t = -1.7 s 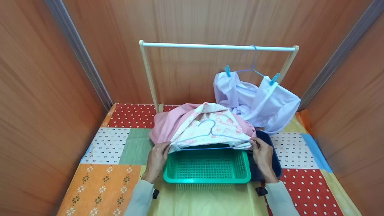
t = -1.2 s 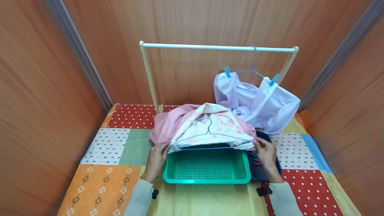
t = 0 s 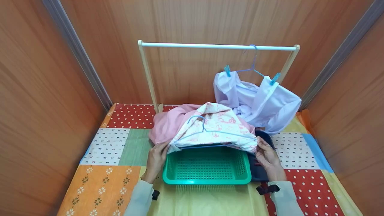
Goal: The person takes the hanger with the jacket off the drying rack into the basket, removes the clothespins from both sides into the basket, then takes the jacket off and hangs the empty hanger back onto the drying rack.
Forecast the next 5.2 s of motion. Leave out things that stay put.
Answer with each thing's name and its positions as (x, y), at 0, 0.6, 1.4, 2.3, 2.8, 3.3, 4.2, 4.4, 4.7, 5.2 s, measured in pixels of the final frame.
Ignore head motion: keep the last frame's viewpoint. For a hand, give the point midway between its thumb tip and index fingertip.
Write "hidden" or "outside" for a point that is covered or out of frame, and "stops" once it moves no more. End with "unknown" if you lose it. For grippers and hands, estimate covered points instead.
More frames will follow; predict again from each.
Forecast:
blue wire hanger: (205, 136) (207, 138) (208, 138) (209, 139) (215, 138) (228, 135) (230, 115) (229, 109) (230, 99) (228, 85)
right hand: (255, 139) (254, 141) (249, 140) (249, 140) (257, 139) (269, 138) (272, 125) (272, 121) (273, 114) (269, 102)

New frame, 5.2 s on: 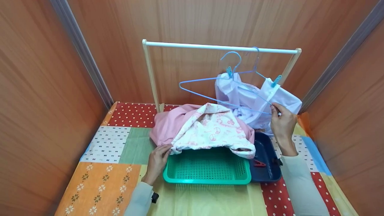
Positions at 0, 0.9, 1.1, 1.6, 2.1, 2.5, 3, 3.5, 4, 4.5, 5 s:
blue wire hanger: (229, 87) (215, 70) (209, 67) (199, 63) (192, 67) (190, 73) (189, 73) (182, 73) stops
right hand: (270, 104) (253, 85) (247, 82) (235, 76) (228, 77) (225, 82) (225, 84) (235, 93) (245, 114) (248, 130) (247, 141)

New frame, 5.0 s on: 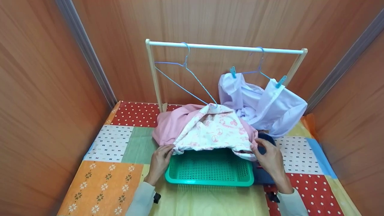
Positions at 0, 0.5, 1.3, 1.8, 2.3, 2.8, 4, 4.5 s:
pink jacket with floral lining: (205, 128) (204, 128) (207, 128) (205, 132) (203, 136) stops
left hand: (171, 148) (171, 148) (183, 149) (199, 156) (205, 167) (193, 156) (159, 130) (162, 128)
right hand: (250, 143) (249, 148) (238, 148) (219, 157) (212, 165) (226, 154) (241, 129) (243, 128)

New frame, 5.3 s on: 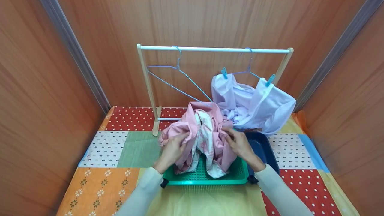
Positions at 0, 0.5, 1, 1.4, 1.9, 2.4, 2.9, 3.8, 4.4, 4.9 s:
pink jacket with floral lining: (200, 139) (200, 140) (200, 142) (200, 144) (200, 145) (200, 145) (201, 146) (201, 147) (199, 147) (199, 150)
left hand: (186, 137) (200, 162) (200, 167) (190, 149) (183, 122) (189, 121) (187, 125) (191, 137) (195, 156) (191, 170)
right hand: (220, 132) (207, 158) (210, 160) (220, 141) (225, 125) (221, 121) (218, 124) (215, 132) (206, 158) (202, 169)

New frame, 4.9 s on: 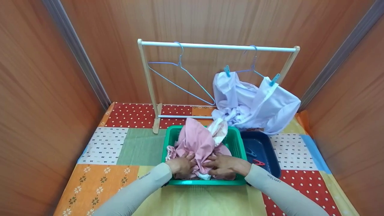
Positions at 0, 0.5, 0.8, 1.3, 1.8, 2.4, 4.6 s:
pink jacket with floral lining: (200, 149) (200, 150) (200, 148) (201, 149) (202, 149) (201, 151) (203, 159)
left hand: (191, 170) (192, 170) (193, 160) (192, 132) (191, 126) (192, 127) (195, 170)
right hand: (203, 169) (202, 170) (207, 164) (212, 133) (208, 125) (207, 129) (204, 167)

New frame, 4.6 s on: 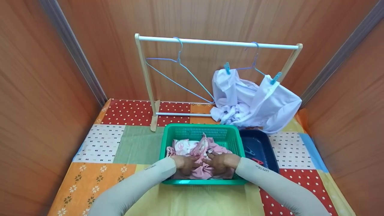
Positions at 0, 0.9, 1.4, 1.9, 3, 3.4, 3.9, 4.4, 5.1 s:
left hand: (193, 169) (192, 153) (173, 150) (159, 151) (159, 156) stops
right hand: (203, 166) (212, 156) (220, 149) (229, 143) (255, 116) (271, 102) (283, 89) (278, 86) (278, 89)

